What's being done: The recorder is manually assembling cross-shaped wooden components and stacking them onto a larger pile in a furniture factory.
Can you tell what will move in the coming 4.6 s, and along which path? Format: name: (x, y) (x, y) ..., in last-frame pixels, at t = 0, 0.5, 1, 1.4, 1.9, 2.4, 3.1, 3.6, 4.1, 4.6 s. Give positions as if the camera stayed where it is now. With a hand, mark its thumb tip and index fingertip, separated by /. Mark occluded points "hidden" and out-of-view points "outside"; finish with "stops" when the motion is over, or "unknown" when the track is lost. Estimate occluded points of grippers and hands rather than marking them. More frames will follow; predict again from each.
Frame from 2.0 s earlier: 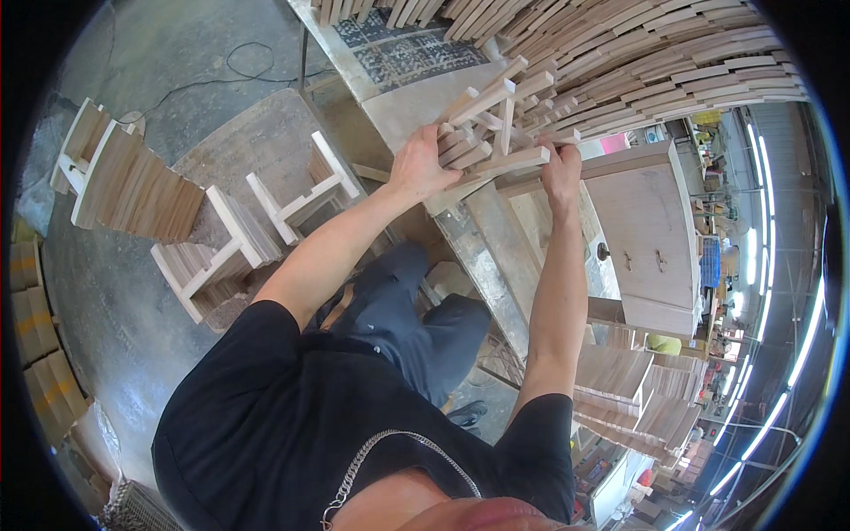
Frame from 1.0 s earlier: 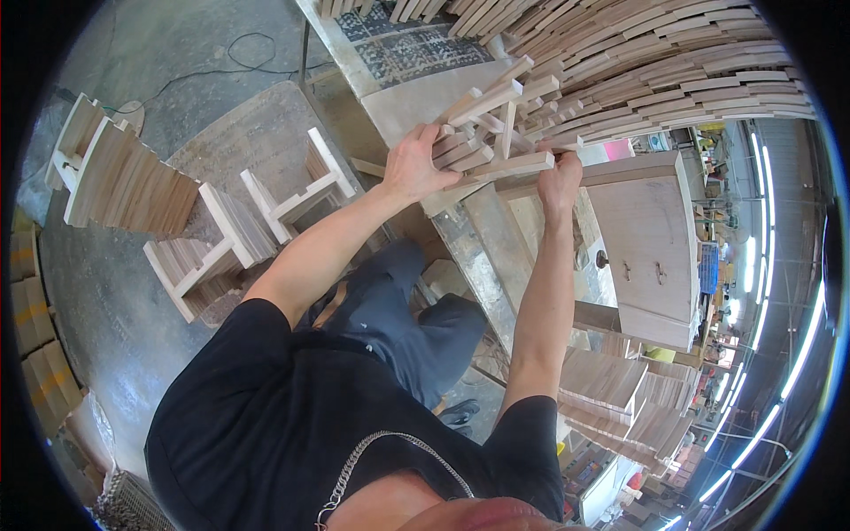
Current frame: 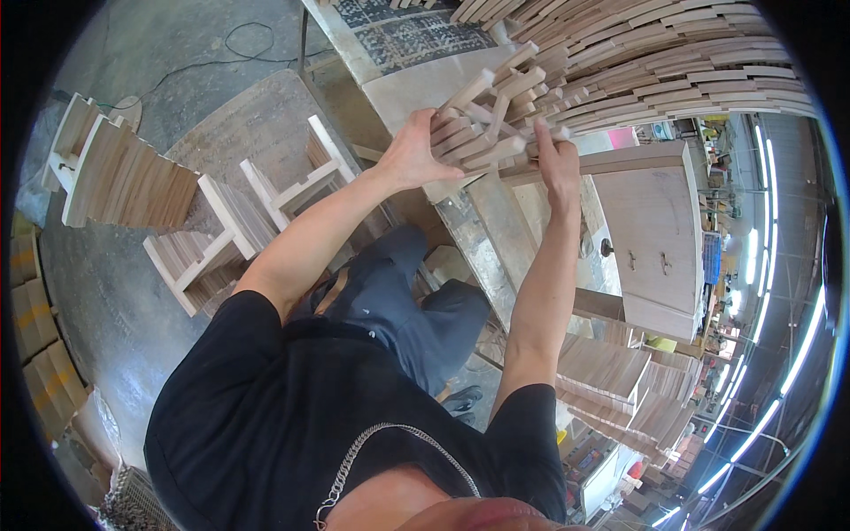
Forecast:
stack of nested wooden cross frames: (489, 126) (492, 124) (487, 119) (463, 103) (455, 9) (438, 17) (445, 1) outside (555, 35) (556, 43)
stack of nested wooden cross frames: (555, 101) (555, 101) (555, 101) (555, 101) (555, 101) (540, 91) (537, 92) (556, 103) (548, 100) (554, 106)
left hand: (460, 171)/(437, 114) (481, 173)/(441, 109) (471, 168)/(438, 108) (449, 144)/(413, 96) (437, 51)/(387, 12) (412, 55)/(387, 18) (418, 30)/outside outside outside (535, 5)/outside
right hand: (536, 124)/(533, 144) (552, 128)/(542, 144) (550, 136)/(530, 141) (514, 150)/(509, 143) (483, 94)/(527, 117) (517, 126)/(540, 133) (523, 118)/(528, 117) (488, 119)/(536, 122) stops

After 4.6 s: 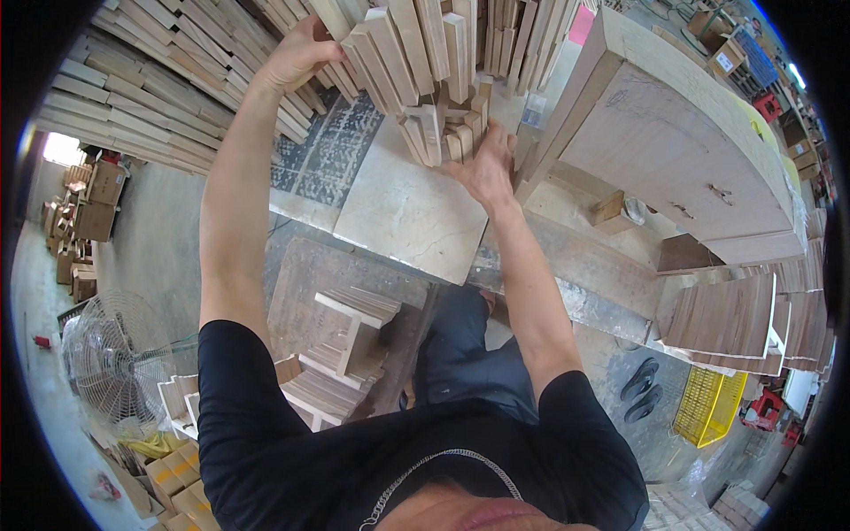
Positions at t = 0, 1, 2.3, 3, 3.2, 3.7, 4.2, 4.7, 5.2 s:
stack of nested wooden cross frames: (405, 46) (392, 54) (390, 63) (421, 78) (420, 73) (460, 50) (438, 48) (447, 57) (445, 56)
stack of nested wooden cross frames: (448, 129) (449, 138) (465, 132) (451, 142) (442, 141) (420, 140) (413, 149) (410, 151) (420, 134)
left hand: (340, 51)/(352, 11) (333, 62)/(350, 21) (333, 42)/(344, 34) (361, 58)/(372, 45) (365, 68)/(381, 51) (377, 70)/(378, 57) (392, 49)/(417, 23) (399, 52)/(423, 24) (386, 60)/(401, 44)
right hand: (453, 163)/(491, 118) (448, 155)/(493, 108) (447, 157)/(489, 111) (445, 159)/(485, 108) (447, 159)/(485, 108) (448, 157)/(489, 105) stops

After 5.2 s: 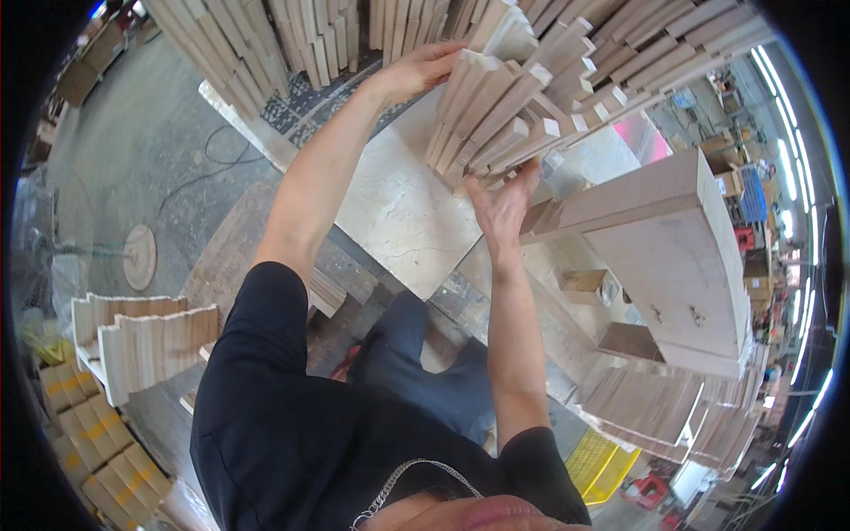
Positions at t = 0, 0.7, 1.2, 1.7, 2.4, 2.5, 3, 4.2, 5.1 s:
stack of nested wooden cross frames: (518, 86) (466, 76) (471, 88) (491, 97) (497, 99) (499, 101) (511, 100) (512, 85) (498, 74)
left hand: (467, 59)/(481, 51) (468, 69)/(476, 61) (468, 57)/(477, 62) (457, 53)/(469, 63) (457, 42)/(470, 53) (457, 44)/(468, 53) (448, 48)/(470, 57) (490, 111)/(463, 52) (472, 174)/(441, 112)
right hand: (472, 175)/(528, 149) (467, 172)/(524, 152) (464, 173)/(522, 153) (465, 174)/(524, 153) (466, 171)/(523, 150) (466, 172)/(524, 151) (469, 173)/(522, 151) (554, 128)/(557, 110) (482, 237)/(487, 217)

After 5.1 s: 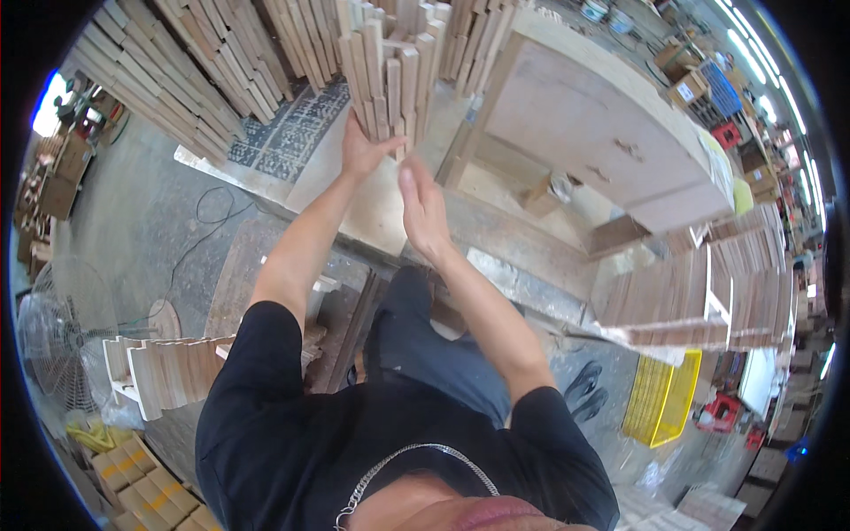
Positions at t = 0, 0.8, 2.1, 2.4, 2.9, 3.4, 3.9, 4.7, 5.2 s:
H-shaped wooden piece: hidden hidden (186, 356) (498, 414) (557, 344) (535, 310) (522, 283) (560, 192) (556, 194)
H-shaped wooden piece: hidden hidden (739, 362) (555, 359) (551, 323) (533, 308) (521, 283) (566, 198) (560, 200)
left hand: (403, 139)/(361, 103) (273, 323)/(245, 304) (222, 389)/(208, 374) (458, 399)/(471, 387) (521, 340)/(528, 321) (509, 307)/(511, 295) (502, 280)/(499, 274) (540, 192)/(525, 185) (541, 183)/(530, 173)
right hand: (405, 171)/(413, 160) (743, 326)/(745, 312) (704, 361)/(709, 349) (553, 347)/(553, 336) (544, 341)/(543, 323) (533, 318)/(531, 309) (526, 292)/(522, 288) (580, 199)/(562, 198) (563, 325)/(561, 321)

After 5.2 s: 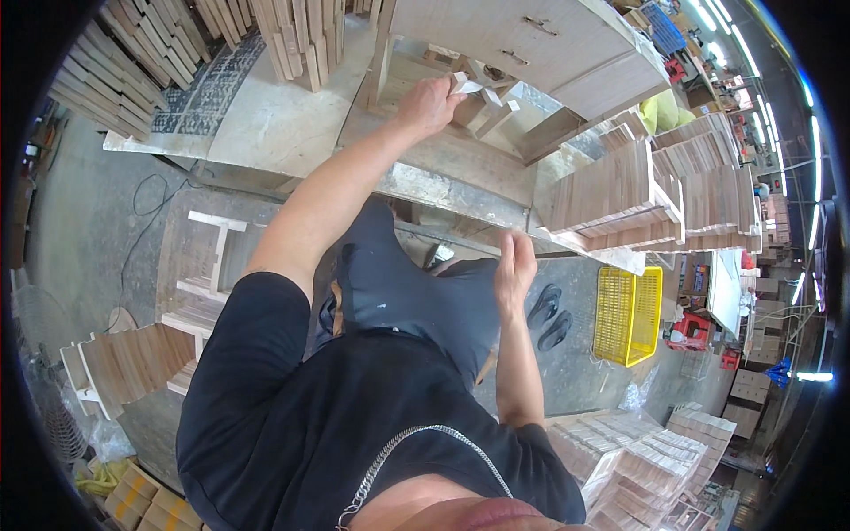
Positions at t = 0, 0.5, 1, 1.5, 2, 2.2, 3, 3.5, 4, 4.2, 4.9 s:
H-shaped wooden piece: (478, 96) (482, 95) (470, 112) (315, 181) (279, 134) (269, 135) (283, 131) stops
H-shaped wooden piece: (483, 101) (489, 99) (473, 118) (322, 189) (279, 134) (269, 135) (283, 131) stops
H-shaped wooden piece: hidden hidden hidden (184, 387) (184, 387) (187, 382) (418, 273) (168, 272) (442, 305) (453, 272) (463, 204)
H-shaped wooden piece: hidden hidden hidden hidden hidden hidden (655, 192) (586, 177) (435, 225) (443, 234) (432, 194)
left hand: (464, 94)/(453, 88) (461, 94)/(449, 88) (447, 112)/(431, 108) (289, 155)/(305, 165) (204, 362)/(186, 356) (211, 372)/(202, 370) (325, 256)/(348, 245) (180, 264)/(165, 240) (409, 294)/(412, 271) (422, 281)/(422, 256) (416, 221)/(417, 211)
right hand: (508, 236)/(506, 233) (520, 270)/(518, 268) (511, 285)/(511, 279) (380, 176)/(377, 139) (314, 109)/(322, 104) (320, 117)/(330, 103) (668, 220)/(674, 204) (592, 244)/(604, 233) (446, 253)/(441, 246) (453, 263)/(450, 252) (450, 222)/(444, 219)

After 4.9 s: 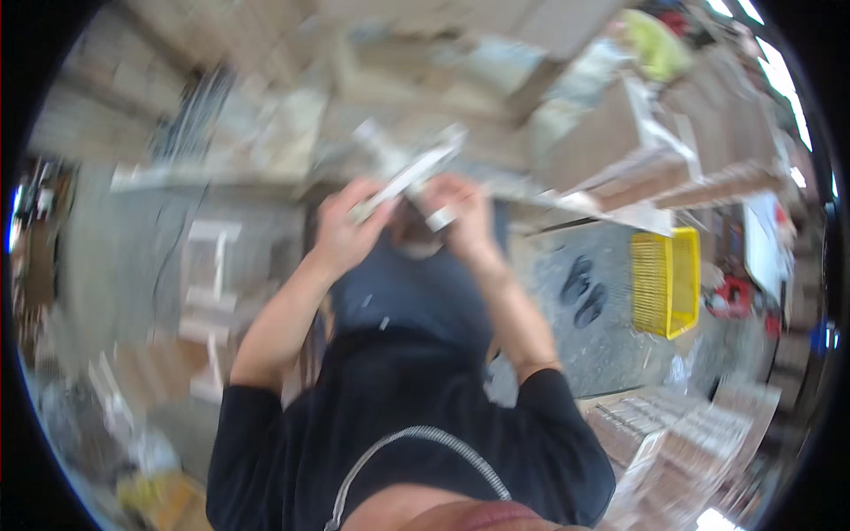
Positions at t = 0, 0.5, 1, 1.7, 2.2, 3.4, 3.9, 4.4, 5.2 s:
H-shaped wooden piece: (252, 126) (252, 126) (252, 126) (252, 126) (252, 126) (252, 126) (252, 126) (266, 147) (235, 160)
H-shaped wooden piece: (252, 126) (252, 126) (252, 126) (252, 126) (252, 126) (252, 126) (252, 126) (266, 147) (235, 160)
H-shaped wooden piece: (409, 173) (420, 118) (437, 63) (434, 63) (432, 60) (240, 105) (246, 110) (259, 138) (229, 155)
H-shaped wooden piece: (402, 173) (419, 121) (449, 69) (444, 67) (441, 62) (243, 103) (249, 108) (261, 137) (229, 155)
left hand: (389, 202)/(388, 192) (398, 151)/(389, 139) (422, 80)/(403, 79) (420, 68)/(406, 64) (421, 65)/(408, 60) (283, 169)/(237, 160) (265, 169)/(252, 163) (281, 171)/(258, 168) (239, 239)/(216, 231)
right hand: (427, 197)/(421, 195) (456, 132)/(436, 141) (488, 65)/(464, 73) (547, 245)/(537, 247) (540, 247)/(528, 246) (263, 75)/(271, 66) (272, 75)/(276, 67) (290, 128)/(298, 108) (325, 168)/(329, 132)

